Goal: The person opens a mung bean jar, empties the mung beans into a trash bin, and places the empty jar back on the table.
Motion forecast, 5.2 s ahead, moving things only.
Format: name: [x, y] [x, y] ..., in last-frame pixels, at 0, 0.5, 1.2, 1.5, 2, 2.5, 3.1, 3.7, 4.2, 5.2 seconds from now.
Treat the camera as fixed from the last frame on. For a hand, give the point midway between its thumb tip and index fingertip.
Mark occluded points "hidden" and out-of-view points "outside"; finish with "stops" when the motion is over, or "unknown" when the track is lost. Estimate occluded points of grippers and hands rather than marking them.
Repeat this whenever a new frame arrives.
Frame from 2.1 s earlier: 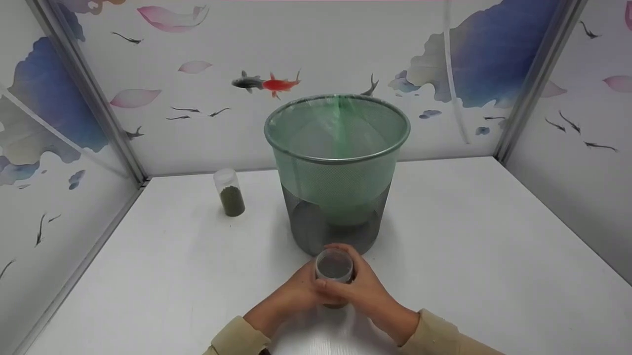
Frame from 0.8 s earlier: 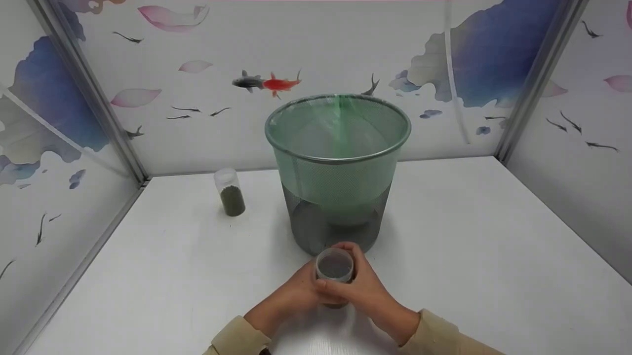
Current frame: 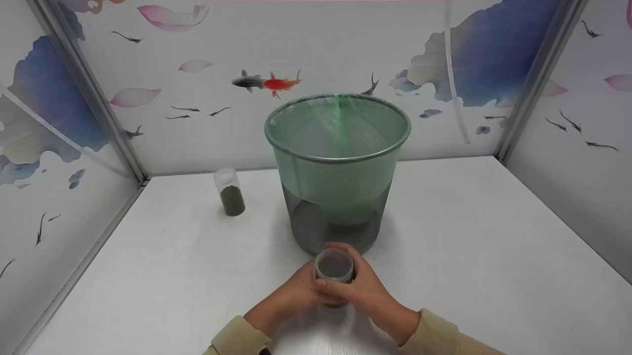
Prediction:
clear plastic jar lid: [334, 264] [335, 264] [335, 264] [335, 264] [335, 264] [335, 264] [335, 264] [335, 264] [342, 254] [384, 257]
right hand: [327, 260] [332, 261] [330, 261] [328, 261] [327, 260] [332, 261] [330, 262] [327, 260] [334, 249] [378, 263]

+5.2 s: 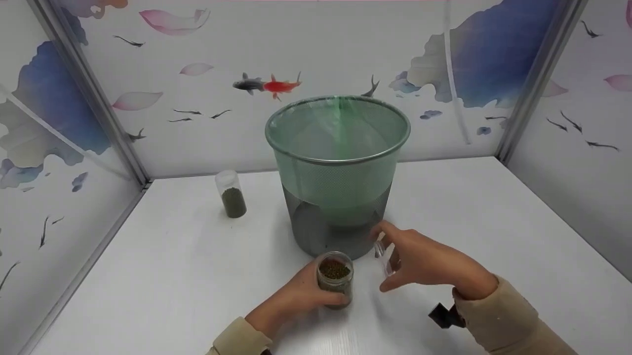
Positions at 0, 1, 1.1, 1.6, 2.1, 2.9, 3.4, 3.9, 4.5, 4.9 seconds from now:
clear mung bean jar: [335, 281] [335, 281] [335, 281] [335, 281] [335, 281] [336, 281] [327, 267] [298, 234] [250, 150] [261, 107]
clear plastic jar lid: [384, 258] [397, 243] stops
left hand: [350, 275] [349, 275] [349, 274] [349, 275] [349, 276] [349, 275] [342, 261] [311, 221] [269, 135] [280, 107]
right hand: [379, 264] [400, 243] [400, 244] [402, 243] [412, 201] [371, 156] stops

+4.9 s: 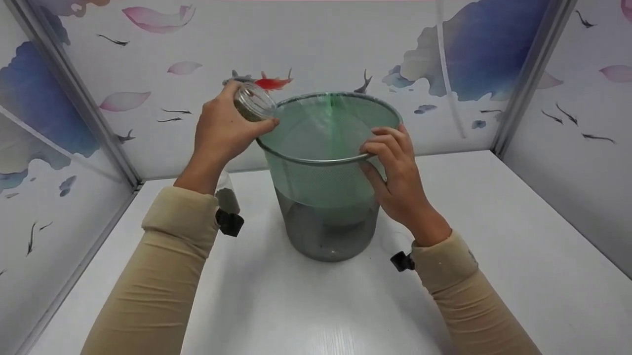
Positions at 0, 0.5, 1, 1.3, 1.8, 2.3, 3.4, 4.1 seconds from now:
clear mung bean jar: [249, 106] [261, 101] [262, 102] [262, 102] stops
left hand: [269, 106] [275, 103] [278, 101] [279, 102] [281, 105] stops

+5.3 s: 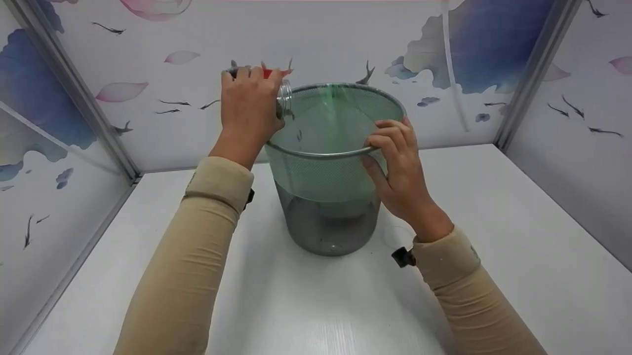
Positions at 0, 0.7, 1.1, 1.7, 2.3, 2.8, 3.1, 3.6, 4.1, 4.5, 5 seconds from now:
clear mung bean jar: [265, 97] [266, 96] [265, 97] [266, 97] [268, 97] [273, 95] [276, 95] stops
left hand: [284, 99] [284, 99] [286, 97] [286, 98] [288, 97] [291, 94] [293, 96] stops

